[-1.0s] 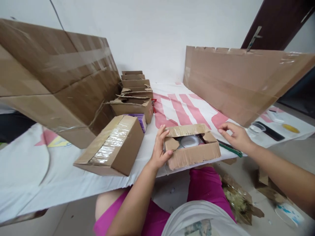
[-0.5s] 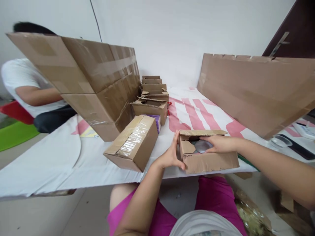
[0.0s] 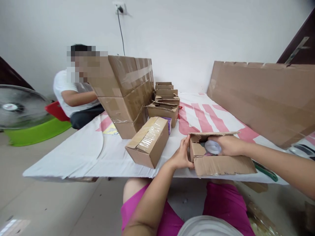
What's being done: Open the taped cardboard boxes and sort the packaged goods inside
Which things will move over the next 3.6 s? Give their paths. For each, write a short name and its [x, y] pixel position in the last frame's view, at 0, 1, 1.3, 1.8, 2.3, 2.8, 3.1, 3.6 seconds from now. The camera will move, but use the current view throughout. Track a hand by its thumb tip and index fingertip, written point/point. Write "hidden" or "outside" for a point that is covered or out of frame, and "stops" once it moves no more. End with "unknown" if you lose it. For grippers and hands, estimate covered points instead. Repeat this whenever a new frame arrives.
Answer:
small open cardboard box: [220, 156] [201, 126] [219, 127] stops
pink wet wipes pack: [213, 147] [219, 159] [220, 160] [228, 162] [216, 115] [213, 156] stops
left hand: [195, 167]/[188, 133] [180, 144]/[174, 132] [178, 144]/[177, 139] [216, 164]/[211, 152] [204, 114]/[199, 107] [202, 171]/[201, 159] [195, 165]/[195, 154] [148, 157]/[143, 144]
right hand: [216, 153]/[208, 143] [224, 162]/[220, 145] [222, 163]/[225, 147] [229, 174]/[244, 160] [220, 122]/[224, 107] [218, 158]/[221, 149] [218, 160]/[221, 151] [218, 161]/[222, 151]

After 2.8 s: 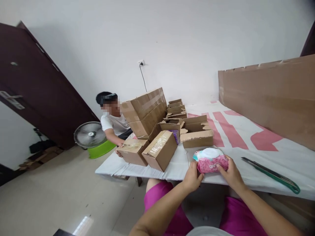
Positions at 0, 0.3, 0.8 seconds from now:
left hand: [203, 176]/[202, 164] [192, 168]/[191, 158] [155, 160]/[153, 151]

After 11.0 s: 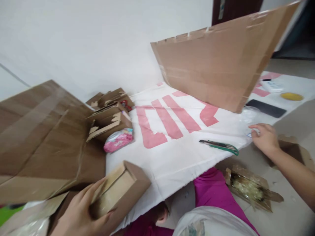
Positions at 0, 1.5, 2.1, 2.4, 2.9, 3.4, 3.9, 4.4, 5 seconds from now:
taped cardboard box: [120, 193] [153, 175] [159, 171] [158, 171] [153, 172] [152, 170] [152, 175] [150, 179] [152, 177]
green utility knife: [220, 146] [147, 168] [176, 150] [194, 136] [195, 147] [202, 151] stops
left hand: [108, 207]/[103, 182] [145, 204]/[126, 174] [144, 204]/[126, 174] [138, 213]/[125, 175] [122, 198]/[126, 172] [127, 187]/[125, 166] [128, 188]/[133, 183] stops
right hand: [252, 129]/[248, 129] [153, 168]/[137, 175] [183, 148]/[168, 153] [199, 138]/[191, 131] [194, 149]/[191, 143] [174, 171]/[164, 155] [177, 171]/[167, 164] [152, 166]/[150, 168] [148, 162]/[152, 164]

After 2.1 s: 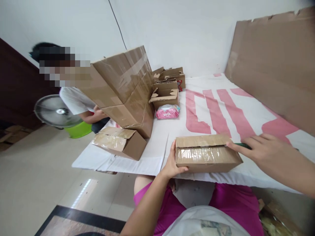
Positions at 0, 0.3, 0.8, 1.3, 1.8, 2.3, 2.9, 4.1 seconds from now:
green utility knife: [243, 146] [261, 144] [254, 155] [274, 164] stops
left hand: [187, 171]/[174, 140] [183, 174]/[175, 140] [178, 155]/[182, 139] [181, 150]/[179, 134] [182, 151]/[184, 150] stops
right hand: [254, 148]/[230, 145] [266, 149]/[259, 136] [252, 156]/[248, 148] [226, 163]/[225, 143] [234, 166]/[231, 154] [211, 147]/[206, 147] [203, 141]/[204, 145] outside

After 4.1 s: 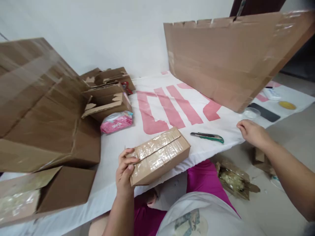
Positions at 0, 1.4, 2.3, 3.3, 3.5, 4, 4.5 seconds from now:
green utility knife: [208, 137] [208, 137] [205, 137] [183, 161] [182, 160] [185, 160] [185, 159]
left hand: [133, 164]/[137, 161] [126, 158]/[123, 162] [156, 180]/[146, 162] stops
right hand: [238, 126]/[237, 128] [175, 158]/[168, 155] [209, 140]/[207, 137] [193, 165]/[179, 156] [191, 164]/[177, 157] [195, 163]/[181, 154] [194, 162]/[181, 153]

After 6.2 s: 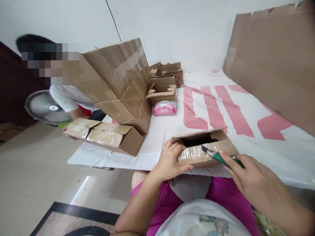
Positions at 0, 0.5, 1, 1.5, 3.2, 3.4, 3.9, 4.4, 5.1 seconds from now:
taped cardboard box: [206, 149] [205, 149] [208, 155] [203, 152] [169, 115] stops
green utility knife: [222, 158] [263, 146] [266, 156] stops
small green packet: hidden hidden [205, 154] [197, 154] [218, 112] [208, 129] [171, 132] [168, 123] [165, 114]
left hand: [194, 168]/[188, 150] [194, 168]/[187, 149] [198, 181]/[200, 179] [198, 176]/[200, 167] [213, 116]/[203, 106] [205, 131]/[198, 122] [171, 138]/[170, 128] [172, 128]/[172, 119] [169, 118]/[165, 111]
right hand: [229, 169]/[221, 153] [264, 151]/[266, 141] [253, 146]/[247, 140] [202, 155]/[203, 153] [225, 108]/[221, 111] [215, 124]/[213, 123] [201, 144]/[199, 137] [201, 145]/[199, 139] [201, 144]/[199, 140]

